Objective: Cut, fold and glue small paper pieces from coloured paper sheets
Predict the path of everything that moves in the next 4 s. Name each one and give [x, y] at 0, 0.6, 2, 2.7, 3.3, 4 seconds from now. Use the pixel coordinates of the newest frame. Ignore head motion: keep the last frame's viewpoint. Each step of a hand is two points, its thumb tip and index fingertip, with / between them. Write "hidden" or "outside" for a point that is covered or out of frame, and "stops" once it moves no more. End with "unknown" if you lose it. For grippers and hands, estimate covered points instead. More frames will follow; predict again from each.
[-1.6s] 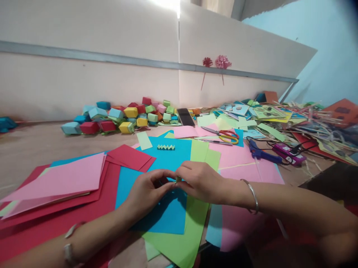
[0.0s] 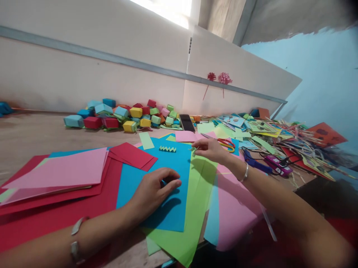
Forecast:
small folded green paper strip: [194, 150] [179, 171] [180, 178] [177, 185] [187, 147] [191, 143]
left hand: [180, 180]/[177, 183] [180, 178]/[179, 174] [178, 182]/[181, 174] [173, 185]/[182, 167] [174, 181]/[178, 164] [179, 190]/[190, 185]
right hand: [193, 153]/[190, 148] [179, 174]/[177, 167] [184, 176]/[178, 177] [181, 184]/[172, 186] [192, 148]/[186, 147] [196, 140]/[189, 139]

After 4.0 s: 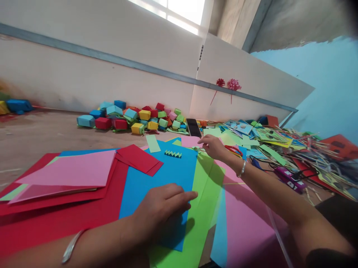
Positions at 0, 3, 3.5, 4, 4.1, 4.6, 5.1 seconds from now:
pink square paper sheet: [74, 170] [74, 170] [74, 170] [61, 174] [58, 174] [163, 139] [178, 163]
left hand: [186, 201]/[197, 196] [182, 219]/[203, 218] outside/[216, 263] unknown
right hand: [203, 146]/[196, 145] [274, 176]/[262, 169] [227, 166]/[222, 162] [57, 196]/[73, 182] [48, 191]/[65, 183] [170, 134]/[176, 135] [191, 151]/[192, 151]

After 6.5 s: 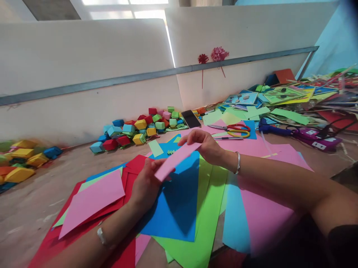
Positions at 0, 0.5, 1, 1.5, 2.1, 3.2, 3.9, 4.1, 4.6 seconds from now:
pink square paper sheet: [177, 160] [193, 171] [178, 171] [180, 170] [175, 164] [173, 162] [175, 163] [173, 158] [174, 166]
left hand: [155, 156]/[166, 162] [171, 169]/[172, 157] [167, 172]/[170, 160] [172, 166]/[173, 161] [175, 174]/[175, 166] unknown
right hand: [184, 148]/[190, 143] [188, 147]/[194, 150] [185, 156]/[178, 141] [185, 175]/[180, 181] [177, 165]/[183, 159] [179, 162]/[183, 156] [183, 159]/[183, 158] [182, 161]/[183, 161] [182, 166]/[186, 163]

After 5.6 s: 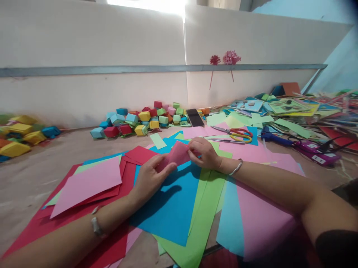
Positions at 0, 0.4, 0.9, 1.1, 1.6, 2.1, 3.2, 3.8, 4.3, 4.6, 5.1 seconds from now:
pink square paper sheet: [177, 156] [178, 157] [181, 160] [181, 162] [181, 165] [182, 167] [186, 170] [190, 167] [193, 167] [190, 166] [180, 167]
left hand: [174, 161]/[169, 167] [174, 162]/[169, 169] [172, 160]/[170, 168] [173, 162]/[172, 165] [173, 162]/[170, 171] [172, 164]/[174, 161] [181, 177]/[189, 179] [185, 182]/[197, 176] [196, 178]/[205, 175] [203, 187]/[209, 174] [198, 188]/[202, 177]
right hand: [189, 151]/[191, 155] [186, 149]/[183, 145] [184, 149]/[185, 153] [184, 150]/[187, 155] [186, 152]/[193, 157] [184, 152]/[192, 159] [182, 160]/[187, 162] stops

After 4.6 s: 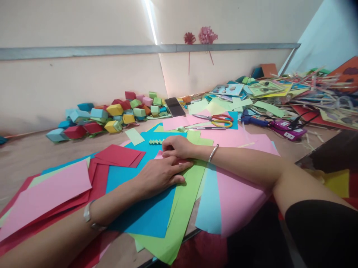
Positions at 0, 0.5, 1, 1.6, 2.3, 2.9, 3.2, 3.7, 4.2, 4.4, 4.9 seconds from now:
pink square paper sheet: [171, 159] [160, 160] [155, 165] [156, 168] [160, 151] [151, 138] [150, 136] [148, 138] [147, 140] [150, 143] [154, 144]
left hand: [185, 177]/[191, 164] [180, 178]/[185, 167] [172, 182]/[169, 180] [148, 192]/[132, 200] [155, 159]/[148, 148] [141, 149]/[136, 137] [140, 149]/[138, 135] [144, 148]/[137, 135] unknown
right hand: [163, 154]/[166, 154] [162, 154]/[166, 155] [160, 153]/[163, 151] [159, 152]/[163, 151] [164, 137]/[165, 141] [164, 138]/[163, 132] [165, 138]/[161, 133] [165, 136]/[167, 139] [160, 138]/[168, 139] [160, 138]/[166, 136] [164, 141]/[163, 132]

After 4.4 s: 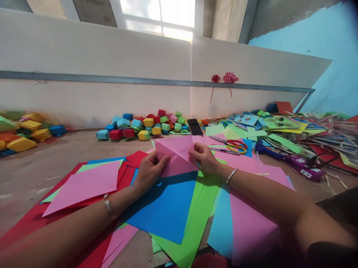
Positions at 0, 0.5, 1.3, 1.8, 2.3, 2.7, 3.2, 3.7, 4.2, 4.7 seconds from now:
pink square paper sheet: [177, 155] [178, 156] [182, 155] [178, 150] [180, 158] [180, 162] [178, 170] stops
left hand: [171, 157]/[168, 160] [172, 157]/[170, 155] [173, 160]/[172, 160] [170, 156]/[169, 159] [169, 155]/[167, 155] [169, 155]/[167, 161] [169, 163]/[166, 167] [173, 166]/[176, 169] [178, 177]/[175, 181] [174, 178]/[181, 179]
right hand: [187, 152]/[189, 151] [187, 155]/[186, 147] [189, 152]/[189, 150] [187, 150]/[188, 149] [190, 153]/[190, 144] [188, 152]/[186, 153] [187, 161]/[184, 164] stops

